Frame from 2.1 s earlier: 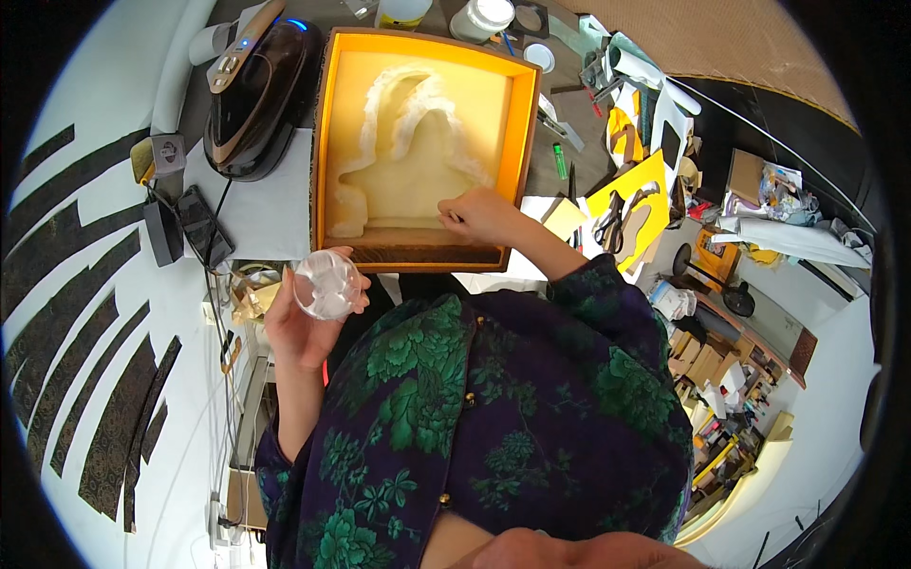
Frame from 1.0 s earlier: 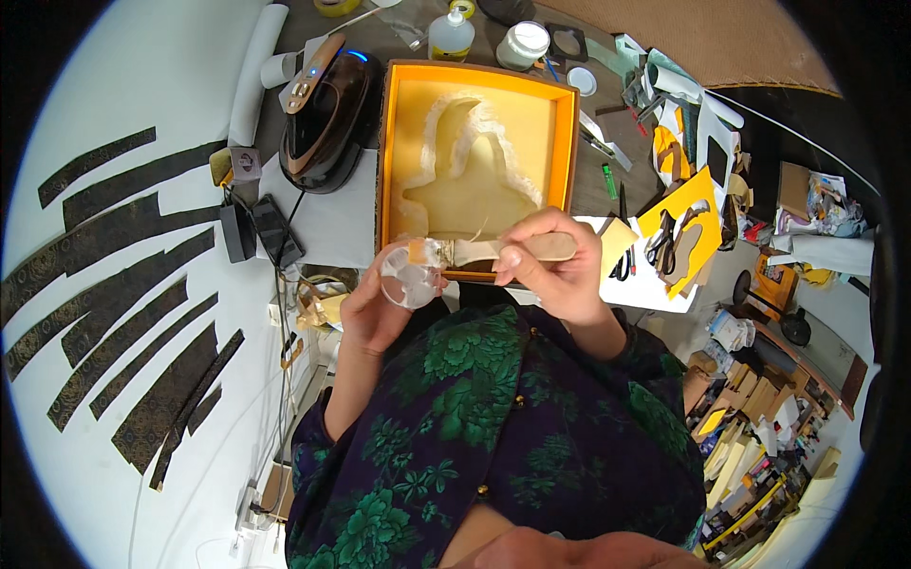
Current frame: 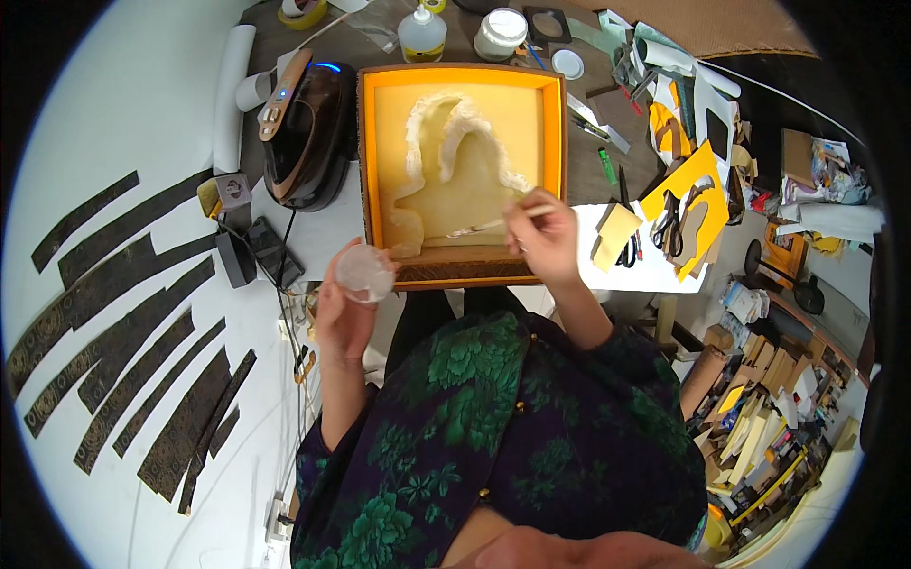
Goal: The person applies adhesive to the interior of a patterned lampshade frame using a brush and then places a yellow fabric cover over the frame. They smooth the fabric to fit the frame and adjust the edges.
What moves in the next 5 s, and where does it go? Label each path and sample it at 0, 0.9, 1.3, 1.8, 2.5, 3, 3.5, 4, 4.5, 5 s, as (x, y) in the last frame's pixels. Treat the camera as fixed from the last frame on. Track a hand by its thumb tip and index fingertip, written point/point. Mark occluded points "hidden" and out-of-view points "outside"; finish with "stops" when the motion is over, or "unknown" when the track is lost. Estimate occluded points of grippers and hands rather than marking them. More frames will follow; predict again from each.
wooden-handled glue brush: (498, 222) (443, 225) (442, 232) (455, 222) (447, 235) (472, 217) (474, 240) (475, 248) (488, 220) (471, 225)
small clear plastic cup: (364, 273) (334, 278) (337, 279) (340, 279) (341, 281) (342, 281) (394, 278) (395, 268) (377, 264) (358, 271)
left hand: (335, 288)/(360, 240) (305, 287)/(329, 250) (306, 287)/(330, 250) (310, 288)/(334, 250) (310, 290)/(334, 251) (310, 291)/(334, 251) (364, 287)/(393, 246) (377, 286)/(385, 235) (362, 281)/(362, 237) (342, 286)/(343, 245)
right hand: (502, 207)/(508, 221) (430, 217)/(445, 229) (431, 220)/(445, 238) (441, 207)/(454, 227) (437, 217)/(452, 231) (460, 206)/(471, 219) (480, 224)/(486, 237) (478, 237)/(487, 252) (483, 209)/(490, 223) (456, 213)/(471, 226)

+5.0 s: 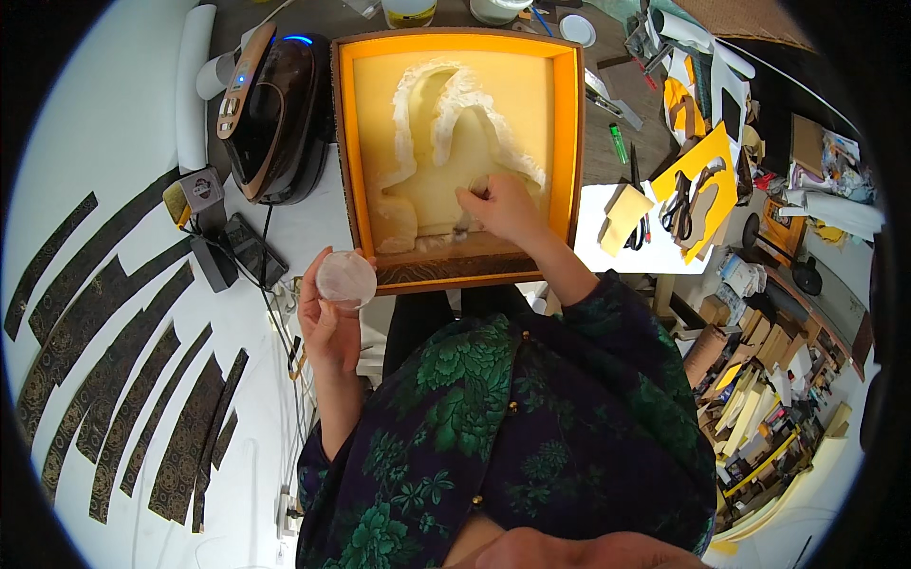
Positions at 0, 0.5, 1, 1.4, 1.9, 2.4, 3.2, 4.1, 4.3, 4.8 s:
wooden-handled glue brush: (471, 211) (449, 221) (434, 221) (438, 221) (448, 219) (483, 208) (437, 216) (502, 243) (476, 317) (553, 358)
small clear plastic cup: (346, 280) (343, 276) (342, 275) (343, 276) (345, 276) (342, 279) (350, 280) (382, 298) (395, 308) (415, 328)
right hand: (453, 198)/(471, 211) (440, 200)/(458, 212) (424, 211)/(438, 230) (429, 207)/(439, 223) (440, 204)/(452, 221) (471, 205)/(484, 210) (443, 202)/(447, 212) (518, 220)/(502, 234) (490, 324)/(485, 312) (571, 355)/(556, 356)

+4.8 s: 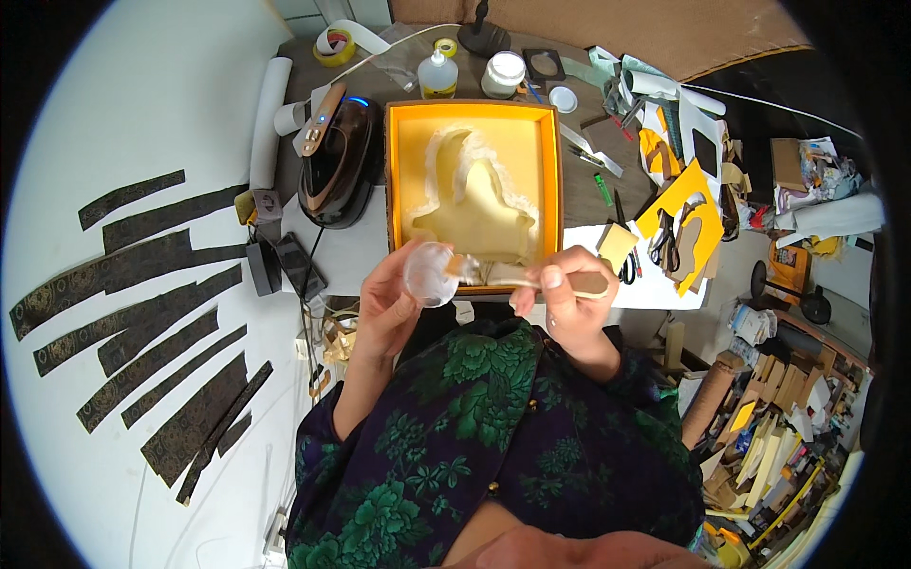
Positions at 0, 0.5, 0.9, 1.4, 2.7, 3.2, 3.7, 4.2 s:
wooden-handled glue brush: (524, 276) (537, 297) (530, 297) (560, 254) (678, 253) (676, 250) (657, 223) (605, 195)
small clear plastic cup: (431, 275) (434, 276) (426, 271) (428, 244) hidden hidden hidden hidden
left hand: (414, 301)/(422, 238) (414, 306)/(425, 234) (420, 306)/(406, 232) (416, 266)/(405, 205) (534, 119)/(523, 111) (535, 113)/(528, 107) (556, 113)/(559, 119) (348, 237)/(350, 234)
right hand: (534, 268)/(527, 279) (552, 283)/(541, 301) (566, 271)/(547, 287) (615, 233)/(575, 248) (709, 266)/(692, 264) (704, 260)/(688, 258) (685, 233)/(671, 231) (632, 200)/(618, 201)

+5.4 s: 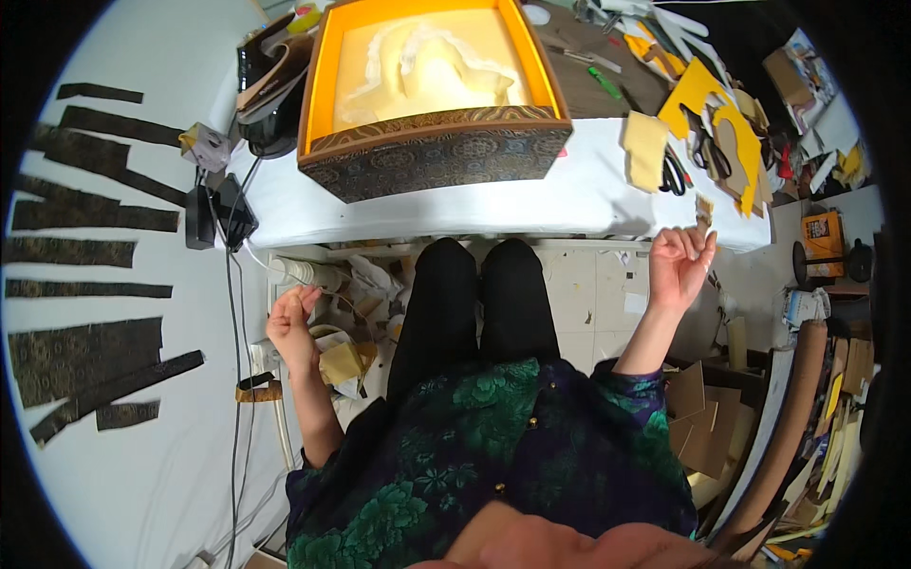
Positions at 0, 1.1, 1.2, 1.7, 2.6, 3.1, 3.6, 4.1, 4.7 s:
patterned box with yellow lining: (430, 88) (430, 88) (430, 88) (430, 80) (423, 80) (409, 87) (409, 87) (417, 87) (338, 85)
wooden-handled glue brush: (703, 222) (617, 32) (604, 14) outside (546, 88) (523, 176) (511, 166) (575, 179) (541, 67)
left hand: (288, 288)/(298, 286) (248, 119)/(279, 102) (262, 87)/(300, 77) (264, 83)/(301, 63) (306, 278)/(241, 206) (289, 270)/(299, 273) (305, 277)/(332, 296) (284, 244)/(276, 209) (252, 245)/(254, 215)
right hand: (719, 232)/(706, 243) (642, 49)/(622, 40) (629, 37)/(608, 28) (596, 15)/(573, 5) (658, 56)/(652, 67) (551, 171)/(543, 174) (478, 156)/(489, 163) (619, 171)/(607, 182) (571, 50)/(563, 68)

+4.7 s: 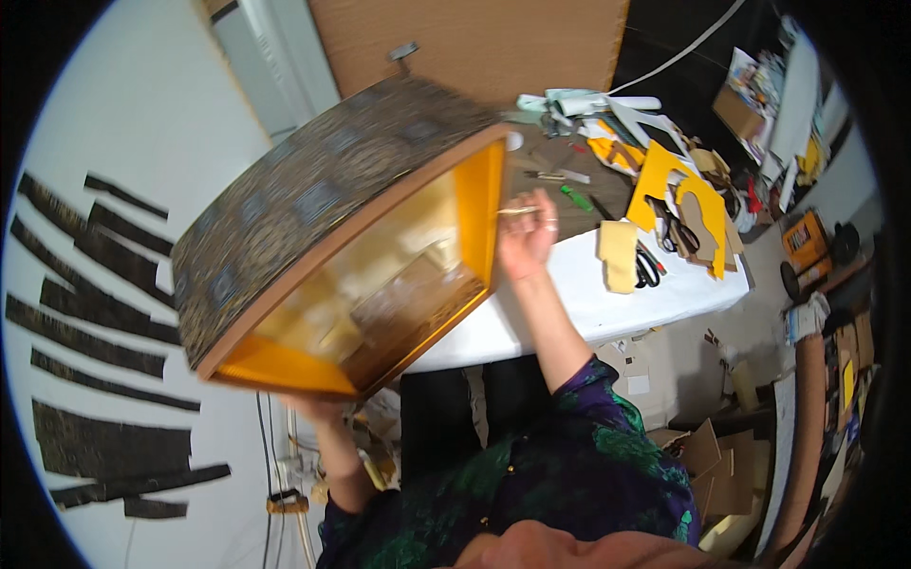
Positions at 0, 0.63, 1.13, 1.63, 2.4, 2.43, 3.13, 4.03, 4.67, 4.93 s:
patterned box with yellow lining: (356, 249) (325, 256) stops
wooden-handled glue brush: (518, 211) (606, 201) (601, 204) (618, 192) (574, 239) (573, 239) (559, 253) (410, 267) (388, 296) (409, 269)
white glue jar: (438, 116) (438, 116) (424, 131) (488, 144) (524, 265) stops
left hand: (285, 379)/(284, 352) (519, 197)/(496, 186) (449, 127)/(408, 137) (510, 145)/(466, 142) (538, 283)/(487, 253) (535, 292)/(487, 261) (311, 435)/(288, 434) (338, 454)/(317, 451) (343, 459)/(323, 453) (342, 461)/(323, 455)
right hand: (540, 190)/(536, 209) (625, 197)/(617, 218) (626, 204)/(619, 215) (642, 202)/(632, 208) (572, 228)/(578, 239) (567, 229)/(574, 239) (598, 236)/(588, 259) (397, 268)/(408, 273) (380, 291)/(392, 292) (402, 264)/(413, 269)

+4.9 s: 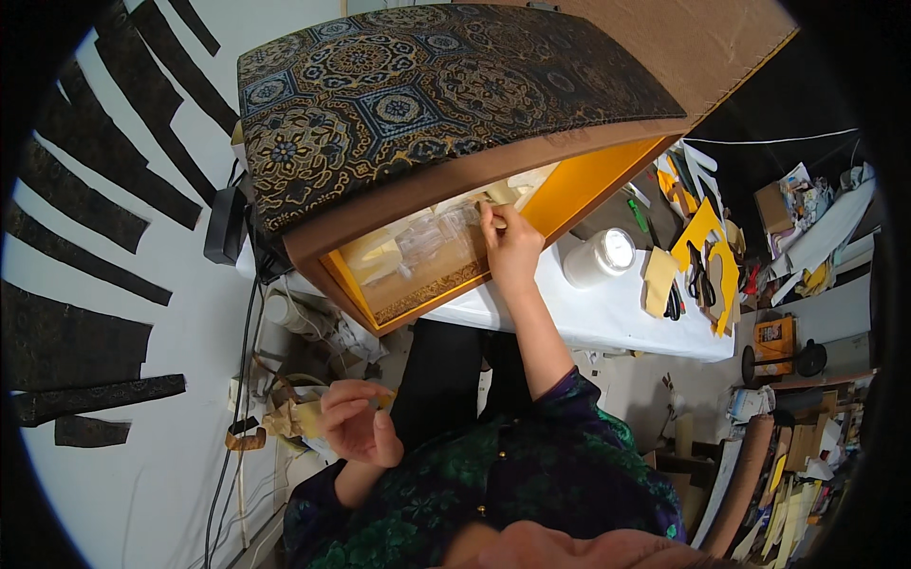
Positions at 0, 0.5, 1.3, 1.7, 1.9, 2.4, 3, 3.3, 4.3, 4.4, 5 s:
patterned box with yellow lining: (444, 165) (444, 165) (444, 165) (444, 165) (444, 165) (426, 164) (429, 166) (428, 167) (436, 168) (431, 170) (428, 175)
wooden-handled glue brush: (491, 215) (486, 214) (508, 226) (523, 245) (502, 227) (506, 230) (479, 238) (481, 246) (417, 302) (410, 297) (435, 300)
left hand: (384, 415)/(359, 403) (379, 413)/(360, 402) (380, 408)/(366, 398) (391, 388)/(378, 377) (450, 362)/(442, 336) (466, 330)/(458, 300) (469, 331)/(459, 294) (469, 331)/(459, 294) (469, 343)/(461, 306) (472, 342)/(461, 304) (467, 341)/(461, 313)
right hand: (486, 207)/(495, 216) (484, 213)/(492, 223) (508, 224)/(516, 229) (521, 229)/(528, 242) (504, 223)/(513, 235) (497, 220)/(505, 233) (472, 228)/(480, 242) (467, 235)/(477, 248) (411, 287)/(429, 302) (407, 292)/(426, 306) (435, 304)/(443, 298)

